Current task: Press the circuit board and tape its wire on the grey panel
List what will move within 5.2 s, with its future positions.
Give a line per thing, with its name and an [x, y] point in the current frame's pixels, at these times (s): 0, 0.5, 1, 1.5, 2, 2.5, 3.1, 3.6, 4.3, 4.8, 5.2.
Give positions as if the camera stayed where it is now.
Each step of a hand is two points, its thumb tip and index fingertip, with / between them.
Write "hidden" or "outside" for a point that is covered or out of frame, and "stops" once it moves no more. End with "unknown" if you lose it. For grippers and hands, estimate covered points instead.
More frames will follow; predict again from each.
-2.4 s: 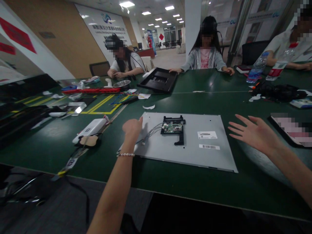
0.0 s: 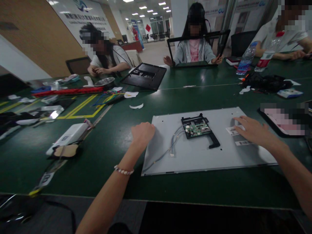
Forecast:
circuit board in black bracket with wire: [196, 129] [196, 129] [197, 129] [199, 132] [200, 132] stops
short piece of white tape: hidden hidden hidden hidden hidden hidden hidden hidden [142, 105] [151, 115] hidden
left hand: [152, 126]/[148, 131] [153, 125]/[148, 129] [154, 126]/[148, 130] [154, 126]/[148, 131] [154, 125]/[148, 130] [175, 133]/[175, 119] [177, 138]/[178, 124] [155, 116]/[154, 110] [140, 106]/[140, 108] [148, 116]/[150, 116] [177, 120]/[179, 120]
right hand: [235, 126]/[233, 120] [221, 129]/[214, 123] [210, 134]/[204, 130] [211, 136]/[207, 133] [212, 134]/[208, 128] [217, 131]/[213, 122] [217, 132]/[214, 124] [216, 125]/[212, 118] stops

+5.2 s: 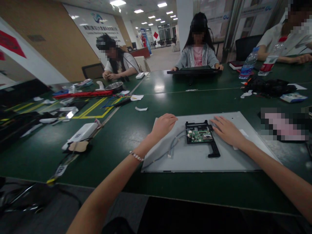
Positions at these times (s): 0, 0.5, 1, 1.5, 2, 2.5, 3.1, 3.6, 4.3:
short piece of white tape: hidden hidden hidden [214, 125] [214, 133] [215, 134] stops
left hand: [176, 122]/[179, 122] [189, 120]/[192, 120] [183, 125]/[185, 124] [211, 125]/[214, 126] [211, 131]/[217, 133] [204, 126]/[214, 129] [206, 132]/[214, 135] [178, 110]/[183, 108] [149, 114]/[148, 109]
right hand: [214, 128]/[210, 121] [214, 128]/[211, 121] [214, 128]/[211, 121] [219, 120]/[213, 117] [216, 131]/[211, 127] [218, 133]/[216, 131] [216, 134]/[214, 132] [219, 124]/[217, 125] [218, 126]/[215, 124]

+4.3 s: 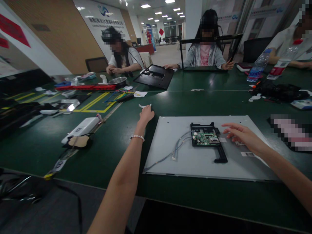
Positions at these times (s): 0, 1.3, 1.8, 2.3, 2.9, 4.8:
long strip of white tape: [145, 106] hidden [186, 139] [181, 143] [188, 146] [186, 143]
left hand: [152, 111]/[152, 106] [185, 139]/[184, 124] [190, 166]/[194, 150] [189, 168]/[192, 156] [184, 143]/[182, 145] [183, 145]/[180, 138]

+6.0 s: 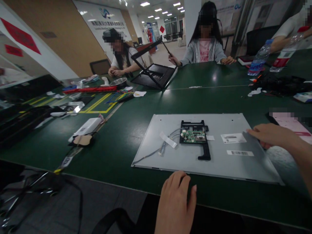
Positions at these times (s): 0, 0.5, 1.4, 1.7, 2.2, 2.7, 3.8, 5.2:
grey metal panel: [200, 145] [189, 143] [180, 140] [180, 140] [174, 138] [162, 133] [138, 133] [137, 133]
left hand: [190, 186]/[193, 183] [170, 173]/[173, 171] [249, 189]/[252, 176] [246, 183]/[248, 172] [234, 173]/[234, 162] [210, 161]/[211, 150] [173, 158]/[178, 150] [112, 105]/[110, 107]
right hand: [248, 131]/[254, 140] [235, 131]/[238, 139] [228, 135]/[233, 139] [227, 134]/[232, 139] [225, 136]/[224, 134] [230, 137]/[225, 132] [197, 145]/[190, 134] [164, 151]/[159, 142]

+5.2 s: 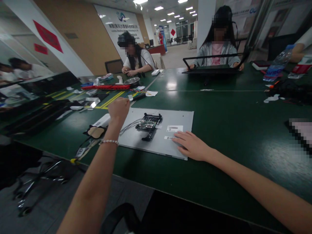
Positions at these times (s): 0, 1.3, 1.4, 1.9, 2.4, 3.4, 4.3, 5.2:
grey metal panel: [152, 131] [152, 131] [152, 131] [152, 131] [152, 131] [152, 131] [152, 131] [169, 135]
short piece of white tape: [159, 127] [147, 104] [146, 104] [146, 104] [146, 103] stops
left hand: [130, 101]/[126, 103] [153, 114]/[153, 110] [153, 114]/[152, 110] [150, 115]/[149, 113] [145, 106]/[145, 107] [144, 107]/[145, 106] [175, 110]/[174, 104] [209, 129]/[214, 116]
right hand: [178, 149]/[172, 141] [178, 147]/[172, 139] [178, 147]/[172, 139] [178, 148]/[172, 139] [177, 148]/[171, 139] [176, 147]/[170, 138] [183, 155]/[175, 142] [190, 124]/[185, 120]

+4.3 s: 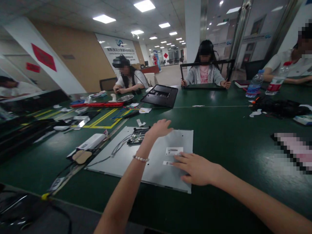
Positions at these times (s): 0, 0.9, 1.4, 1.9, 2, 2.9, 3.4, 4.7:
grey metal panel: [148, 155] [164, 159] [164, 156] [175, 159] [180, 159] [200, 161] [203, 163] [212, 163]
left hand: [171, 129]/[170, 122] [205, 148]/[209, 134] [228, 193]/[215, 173] [220, 179]/[210, 165] [223, 180]/[214, 165] [262, 211]/[250, 177] [256, 211]/[244, 185] [252, 210]/[249, 184]
right hand: [181, 179]/[171, 165] [187, 145]/[181, 140] [186, 153]/[182, 142] [203, 156]/[195, 145] [208, 156]/[200, 146] [220, 154]/[213, 144] [228, 156]/[220, 144] [224, 151]/[220, 143]

